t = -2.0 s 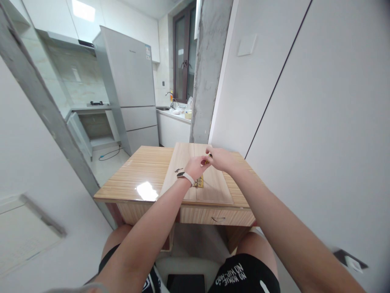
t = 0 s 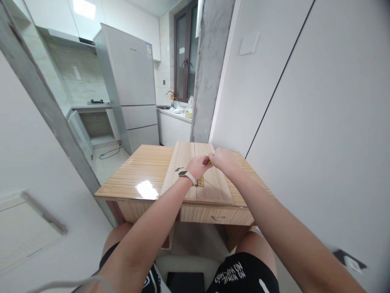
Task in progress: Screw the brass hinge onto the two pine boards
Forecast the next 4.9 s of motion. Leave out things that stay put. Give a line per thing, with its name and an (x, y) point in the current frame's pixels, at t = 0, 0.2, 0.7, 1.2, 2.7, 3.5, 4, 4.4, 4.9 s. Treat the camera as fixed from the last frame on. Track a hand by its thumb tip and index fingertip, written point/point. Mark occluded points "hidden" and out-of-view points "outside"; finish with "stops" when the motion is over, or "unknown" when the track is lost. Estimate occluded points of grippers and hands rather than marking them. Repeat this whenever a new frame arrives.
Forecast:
yellow and black screwdriver: (209, 163) (209, 163) (210, 162) (207, 163) (208, 162) (207, 161) (207, 161) (213, 159) (221, 170)
left hand: (212, 165)/(210, 165) (211, 165)/(211, 164) (211, 165)/(213, 164) (211, 164)/(209, 165) (210, 164)/(208, 164) (210, 164)/(208, 163) (200, 163)/(201, 160) (179, 168)/(178, 167) (183, 167)/(183, 169)
right hand: (210, 154)/(215, 159) (208, 157)/(212, 155) (212, 160)/(214, 160) (207, 159)/(212, 158) (208, 157)/(212, 158) (209, 153)/(213, 157) (206, 158)/(208, 158) (212, 155)/(215, 156) (220, 166)/(223, 167)

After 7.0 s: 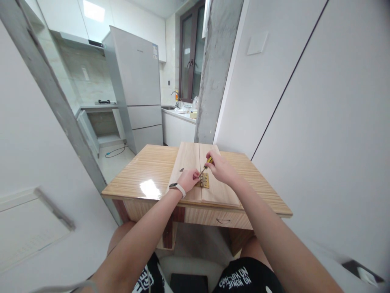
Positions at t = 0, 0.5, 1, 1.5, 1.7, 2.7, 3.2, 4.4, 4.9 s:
left hand: (200, 180)/(200, 177) (200, 180)/(199, 178) (198, 170)/(199, 166) (205, 166)/(203, 164) (205, 166)/(201, 164) (205, 166)/(203, 159) stops
right hand: (208, 164)/(207, 160) (203, 161)/(200, 158) (201, 160)/(200, 157) (198, 158)/(203, 157) (198, 158)/(203, 156) (196, 153)/(203, 154) (199, 150)/(206, 155) (201, 152)/(206, 156) (197, 151)/(206, 155)

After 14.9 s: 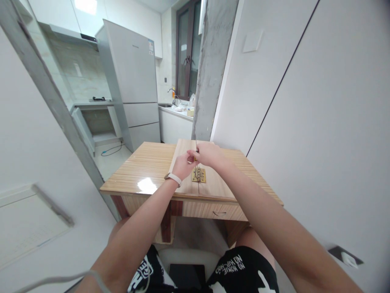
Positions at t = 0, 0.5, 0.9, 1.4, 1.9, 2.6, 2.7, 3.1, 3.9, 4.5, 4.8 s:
right hand: (190, 151)/(199, 153) (198, 156)/(194, 155) (194, 156)/(199, 156) (193, 151)/(199, 154) (193, 155)/(196, 153) (193, 155)/(199, 155) (192, 154)/(199, 156) (193, 152)/(199, 155) (196, 156)/(194, 155) (193, 156)/(197, 157) (192, 154)/(197, 156)

